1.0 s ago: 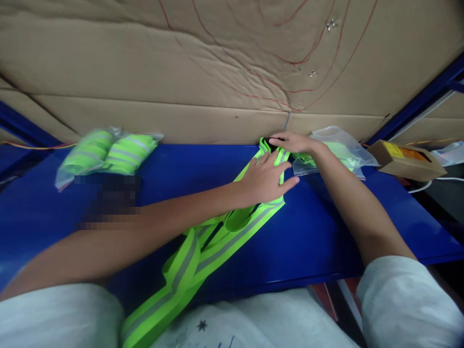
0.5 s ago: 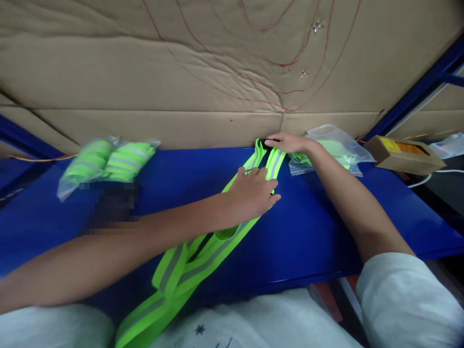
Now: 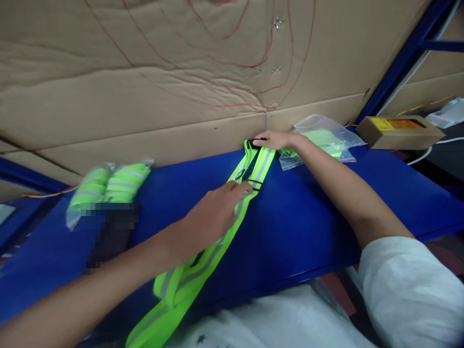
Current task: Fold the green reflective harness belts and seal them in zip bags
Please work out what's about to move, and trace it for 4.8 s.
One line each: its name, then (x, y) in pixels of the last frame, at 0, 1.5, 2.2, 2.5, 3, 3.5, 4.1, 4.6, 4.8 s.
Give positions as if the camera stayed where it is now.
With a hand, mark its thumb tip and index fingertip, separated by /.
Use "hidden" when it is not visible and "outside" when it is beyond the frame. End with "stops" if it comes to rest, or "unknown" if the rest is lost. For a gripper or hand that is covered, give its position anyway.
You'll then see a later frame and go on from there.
green reflective harness belt: (216, 247) (217, 247) (222, 253) (222, 257) (223, 256) (226, 253) (230, 262) (236, 201) (238, 213)
left hand: (227, 204)/(251, 193) (262, 187)/(254, 176) (255, 191)/(252, 175) (251, 187)/(248, 173) (250, 188)/(246, 174) (253, 201)/(246, 178) (250, 200)/(241, 183) (257, 229)/(249, 203) (240, 222)/(250, 208)
right hand: (252, 144)/(255, 150) (248, 142)/(253, 150) (248, 160)/(242, 145) (242, 164)/(236, 157) (240, 171)/(250, 161) (240, 164)/(251, 151) (235, 177)/(238, 176) (237, 190)/(237, 175) (236, 190)/(237, 177)

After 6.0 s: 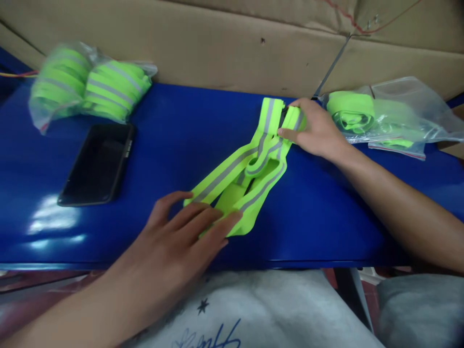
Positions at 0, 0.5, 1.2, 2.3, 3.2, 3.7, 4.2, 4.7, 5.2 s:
green reflective harness belt: (252, 169) (268, 162) (281, 153) (280, 149) (274, 168) (264, 175) (258, 182) (260, 183) (263, 183)
left hand: (219, 238)/(244, 220) (256, 244)/(256, 231) (305, 208)/(285, 198) (300, 219)/(303, 185) (291, 239)/(301, 209) (293, 251)/(301, 212) (287, 269)/(304, 238) (250, 245)/(269, 237) (243, 228)/(261, 212)
right hand: (274, 133)/(286, 113) (282, 131)/(281, 97) (285, 131)/(283, 100) (288, 133)/(276, 107) (276, 159)/(260, 130) unknown

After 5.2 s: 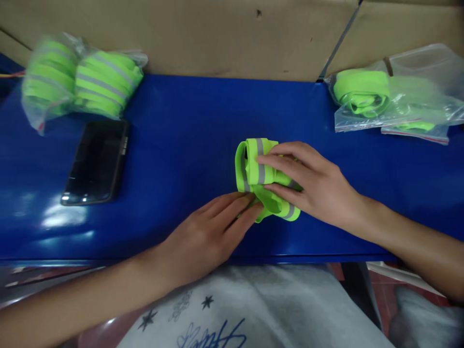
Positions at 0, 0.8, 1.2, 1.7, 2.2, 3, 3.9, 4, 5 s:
green reflective harness belt: (264, 176) (263, 170) (259, 171) (265, 172) (271, 173) (272, 161) (275, 151) (275, 150) (281, 165)
left hand: (245, 224)/(263, 207) (267, 221)/(266, 197) (265, 221)/(289, 204) (251, 221)/(263, 216) (264, 165)/(280, 149) (277, 175)/(277, 150) (272, 169)/(267, 141) (272, 168)/(267, 142) (278, 185)/(272, 163)
right hand: (269, 185)/(256, 163) (273, 177)/(261, 154) (279, 187)/(253, 178) (288, 223)/(274, 199) (281, 183)/(273, 163) (287, 169)/(272, 163) (309, 159)/(291, 144) (311, 157)/(291, 146) (297, 159)/(289, 168)

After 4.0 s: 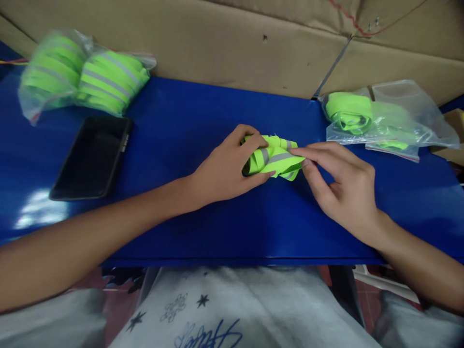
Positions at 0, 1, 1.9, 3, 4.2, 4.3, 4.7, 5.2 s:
green reflective harness belt: (274, 158) (279, 171) (283, 177) (282, 188) (278, 211) (277, 208) (270, 208) (352, 146)
left hand: (270, 174)/(266, 149) (274, 190)/(271, 169) (273, 195)/(270, 175) (274, 190)/(266, 187) (280, 210)/(295, 201) (274, 195)/(292, 193) (275, 184)/(275, 187) (311, 98)/(317, 102)
right hand: (306, 165)/(289, 154) (293, 166)/(285, 174) (302, 172)/(299, 176) (280, 221)/(285, 184) (273, 216)/(268, 192) (273, 208)/(270, 184) (266, 200)/(264, 184) (366, 135)/(362, 129)

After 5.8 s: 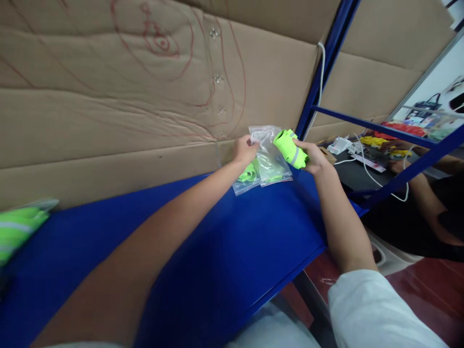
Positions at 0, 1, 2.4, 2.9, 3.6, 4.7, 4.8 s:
green reflective harness belt: (290, 149) (258, 178) (243, 187) (236, 193) (217, 191) (203, 210) (201, 213)
clear zip bag: hidden (226, 183) (206, 186) (207, 189) (205, 191) (216, 204) (213, 206)
right hand: (293, 139)/(287, 141) (250, 172)/(254, 170) (236, 192)/(245, 177) (234, 194)/(243, 179) (235, 195)/(239, 194) (236, 198)/(241, 204) (235, 203)/(242, 208)

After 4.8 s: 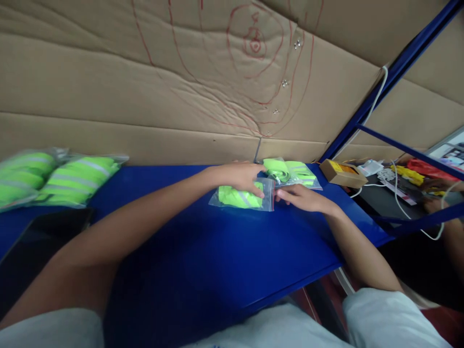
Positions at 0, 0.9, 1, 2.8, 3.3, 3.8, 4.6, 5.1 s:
green reflective harness belt: (240, 196) (263, 197) (262, 200) (259, 203) (258, 209) (258, 218) stops
clear zip bag: (243, 194) (263, 193) (262, 196) (261, 196) (260, 202) (260, 211) stops
left hand: (264, 196)/(268, 173) (260, 187)/(259, 175) (260, 187)/(260, 178) (261, 182)/(258, 176) unknown
right hand: (276, 195)/(276, 202) (289, 187)/(287, 177) (287, 189)/(285, 183) (284, 203)/(281, 192) (292, 191)/(284, 190) (295, 199)/(284, 193) (291, 206)/(280, 200) (290, 205)/(287, 201)

